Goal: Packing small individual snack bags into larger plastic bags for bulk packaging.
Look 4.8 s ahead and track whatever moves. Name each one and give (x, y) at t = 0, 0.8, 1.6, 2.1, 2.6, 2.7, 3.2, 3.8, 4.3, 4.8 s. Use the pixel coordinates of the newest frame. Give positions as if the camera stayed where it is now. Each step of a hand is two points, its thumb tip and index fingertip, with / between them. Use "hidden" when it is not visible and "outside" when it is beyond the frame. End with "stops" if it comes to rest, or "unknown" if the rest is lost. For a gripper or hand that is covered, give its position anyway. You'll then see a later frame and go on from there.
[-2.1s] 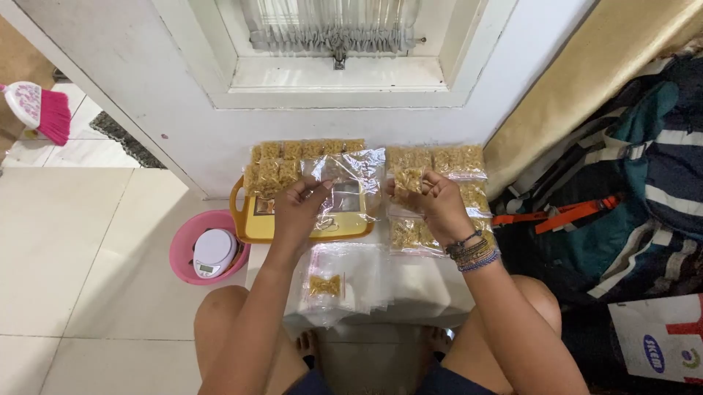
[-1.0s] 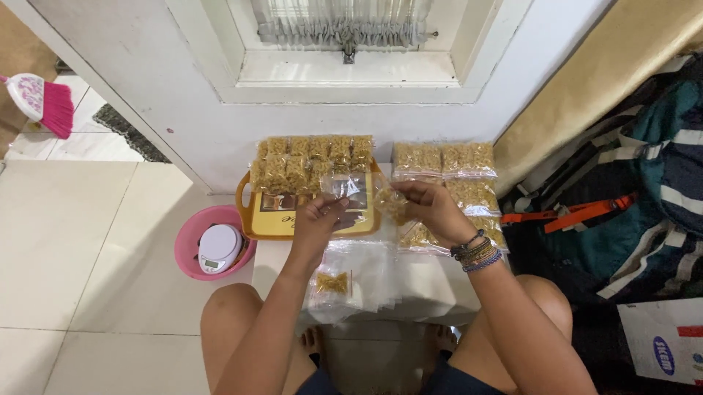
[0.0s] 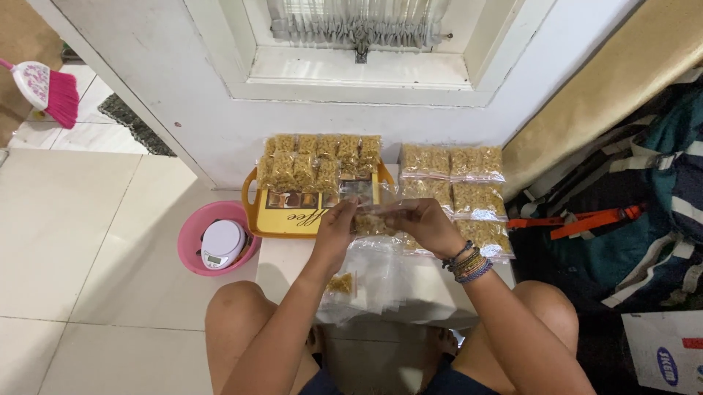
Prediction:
large clear zip bag: (368, 214) (375, 209) (315, 158) (284, 153) (284, 155) (290, 158) (334, 180) (353, 195) (354, 191) (363, 197)
small yellow snack packet: (371, 223) (378, 223) (321, 178) (297, 171) (299, 170) (305, 174) (344, 196) (353, 211) (359, 206) (356, 217)
small yellow snack packet: (326, 173) (326, 173) hidden hidden (344, 191) (352, 184) (397, 197) (420, 207) stops
left hand: (353, 200)/(365, 204) (376, 224)/(374, 218) (310, 182)/(302, 175) (286, 184)/(277, 175) (289, 180)/(278, 167) (292, 181)/(283, 170) (344, 208)/(339, 188) (344, 199)/(352, 199) (361, 219)/(357, 195) (353, 206)/(355, 193)
right hand: (390, 222)/(386, 209) (399, 214)/(392, 203) (361, 197)/(357, 184) (328, 175)/(336, 173) (342, 185)/(362, 175) (350, 187)/(372, 176) (413, 199)/(415, 192) (419, 192)/(434, 201) (416, 199)/(431, 202) (418, 201)/(423, 206)

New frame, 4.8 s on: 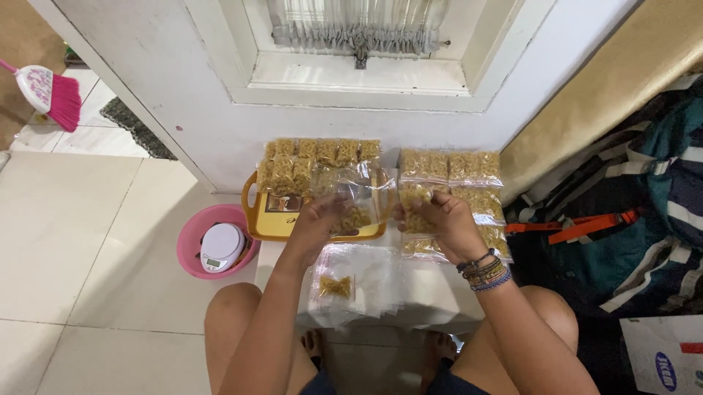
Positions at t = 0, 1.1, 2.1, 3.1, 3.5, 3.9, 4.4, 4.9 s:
large clear zip bag: (360, 197) (361, 217) (366, 220) (363, 222) (364, 222) (365, 220) (362, 217) (315, 173)
small yellow snack packet: (354, 217) (358, 235) (362, 238) (361, 241) (362, 240) (366, 237) (365, 234) (323, 190)
small yellow snack packet: (413, 206) (400, 207) (380, 212) (362, 222) (360, 222) (359, 219) (357, 216) (309, 172)
left hand: (350, 206)/(353, 193) (353, 208)/(361, 205) (354, 198)/(367, 212) (355, 189)/(371, 215) (348, 189)/(371, 213) (357, 211)/(361, 216) (367, 222)/(362, 204) (296, 179)/(296, 183)
right hand: (414, 201)/(420, 206) (416, 215)/(409, 192) (412, 209)/(405, 191) (393, 227)/(383, 218) (391, 231)/(381, 221) (398, 228)/(388, 214) (398, 226)/(390, 209) (385, 204)/(380, 192)

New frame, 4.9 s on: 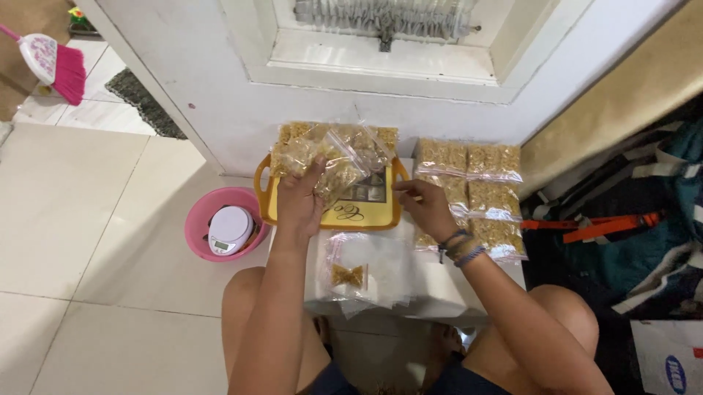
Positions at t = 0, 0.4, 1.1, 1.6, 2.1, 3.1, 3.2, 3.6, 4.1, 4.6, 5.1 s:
large clear zip bag: (333, 162) (303, 152) (315, 153) (346, 164) (377, 193) (384, 204) (384, 204) (381, 206) (383, 207) (386, 209) (390, 213)
small yellow snack packet: (341, 180) (311, 173) (317, 177) (344, 184) (377, 212) (384, 221) (385, 221) (380, 223) (381, 224) (382, 226) (384, 230)
small yellow snack packet: (327, 161) (298, 153) (309, 157) (340, 164) (373, 193) (383, 205) (384, 205) (381, 207) (381, 208) stops
small yellow snack packet: hidden hidden (363, 180) (430, 184) (430, 193) (437, 200) (441, 198) (443, 194) (437, 202) (431, 199) (413, 205)
left hand: (314, 168)/(313, 172) (281, 150)/(277, 174) (296, 147)/(299, 162) (323, 164)/(321, 179) (369, 190)/(363, 209) (382, 190)/(371, 207) (382, 195)/(370, 211) (376, 192)/(366, 203) (375, 194)/(374, 196) (371, 191)/(377, 187) (369, 194)/(379, 195)
right hand: (401, 198)/(396, 185) (339, 179)/(345, 178) (352, 192)/(369, 172) (416, 197)/(426, 215) (433, 194)/(441, 196) (441, 190)/(445, 190) (448, 186)/(452, 194) (437, 199)/(447, 190) (437, 203)/(442, 185) (446, 198)/(442, 182) (437, 203)/(432, 185)

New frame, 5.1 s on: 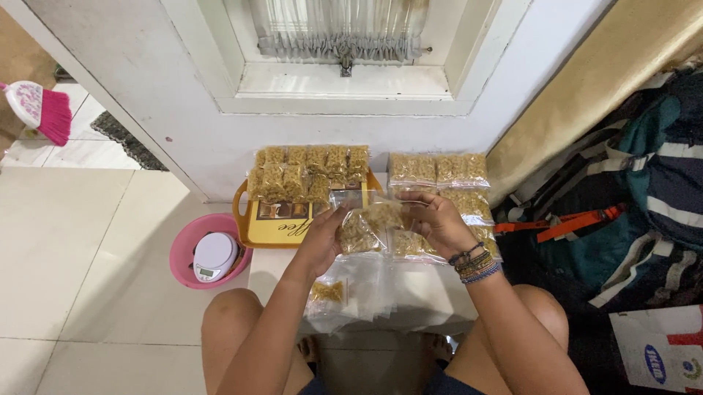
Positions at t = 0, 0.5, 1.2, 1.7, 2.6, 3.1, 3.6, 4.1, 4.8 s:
small yellow snack packet: (360, 241) (363, 244) (364, 245) (366, 248) (371, 249) (367, 244) (376, 251) (379, 252) (374, 240)
small yellow snack packet: (356, 226) (358, 228) (362, 231) (365, 233) (368, 235) (364, 228) (372, 236) (372, 236) (366, 224)
small yellow snack packet: (384, 215) (375, 210) (365, 213) (359, 215) (358, 217) (354, 210) (362, 217) (362, 218) (351, 209)
left hand: (342, 208)/(353, 208) (344, 206)/(357, 210) (365, 227)/(362, 215) (366, 228)/(363, 217) (365, 215)/(355, 226) (356, 216)/(355, 211) (372, 224)/(366, 221) (375, 225)/(369, 221) (362, 215)/(359, 213)
right hand: (406, 211)/(402, 194) (408, 209)/(402, 201) (396, 216)/(386, 209) (389, 223)/(380, 213) (386, 227)/(377, 210) (398, 215)/(397, 208) (394, 223)/(396, 213) (399, 226)/(399, 210) (387, 214)/(384, 205)

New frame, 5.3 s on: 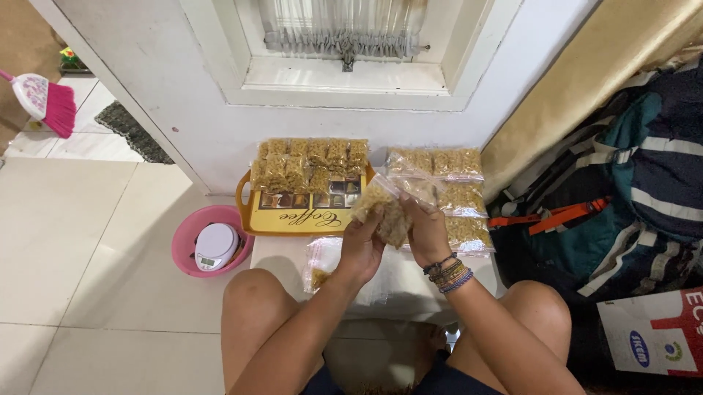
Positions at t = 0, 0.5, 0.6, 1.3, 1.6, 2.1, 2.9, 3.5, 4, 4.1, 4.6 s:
large clear zip bag: (387, 211) (395, 206) (396, 201) (395, 200) (396, 202) (398, 221) (391, 221) (393, 231) (390, 230) stops
left hand: (379, 210)/(378, 204) (382, 210)/(385, 202) (392, 216)/(390, 206) (405, 231)/(398, 217) (408, 236)/(400, 219) (386, 208)/(382, 193) (375, 209)/(373, 203) (360, 208)/(365, 201) (355, 210)/(359, 205) (355, 208)/(358, 204) (358, 204)/(358, 200)
right hand: (406, 196)/(399, 192) (405, 200)/(405, 194) (407, 199)/(407, 194) (413, 189)/(412, 192) (413, 192)/(411, 192) (408, 205)/(407, 201) (415, 207)/(412, 197) (427, 210)/(415, 201) (434, 215)/(420, 213) stops

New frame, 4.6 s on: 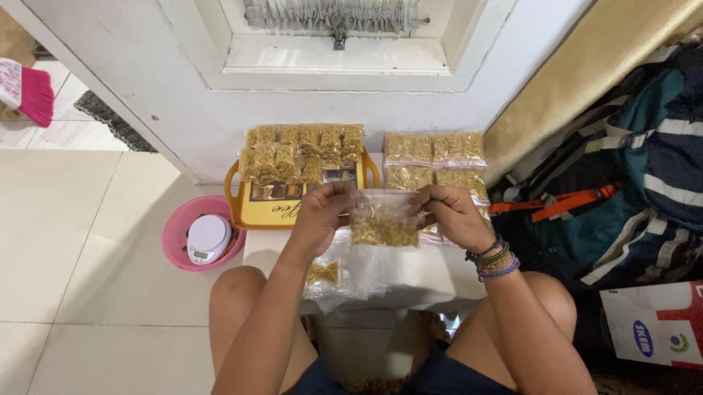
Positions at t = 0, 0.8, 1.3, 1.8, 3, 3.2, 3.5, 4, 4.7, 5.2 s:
large clear zip bag: (384, 218) (378, 212) (390, 211) (397, 195) (389, 214) (387, 213) (383, 214) (385, 211) (465, 206) (473, 220)
left hand: (353, 196)/(353, 191) (355, 198)/(360, 186) (387, 221)/(390, 202) (368, 211)/(355, 176) (382, 217)/(373, 209) (378, 214)/(372, 208) (375, 219)/(367, 210) (380, 218)/(368, 205) (354, 196)/(341, 176) (345, 196)/(335, 181)
right hand: (429, 204)/(418, 205) (410, 217)/(409, 204) (416, 191)/(411, 211) (424, 196)/(420, 193) (403, 206)/(416, 216) (404, 202)/(416, 214) (396, 210)/(414, 218) (401, 211)/(413, 209) (476, 199)/(483, 198) (488, 215)/(494, 215)

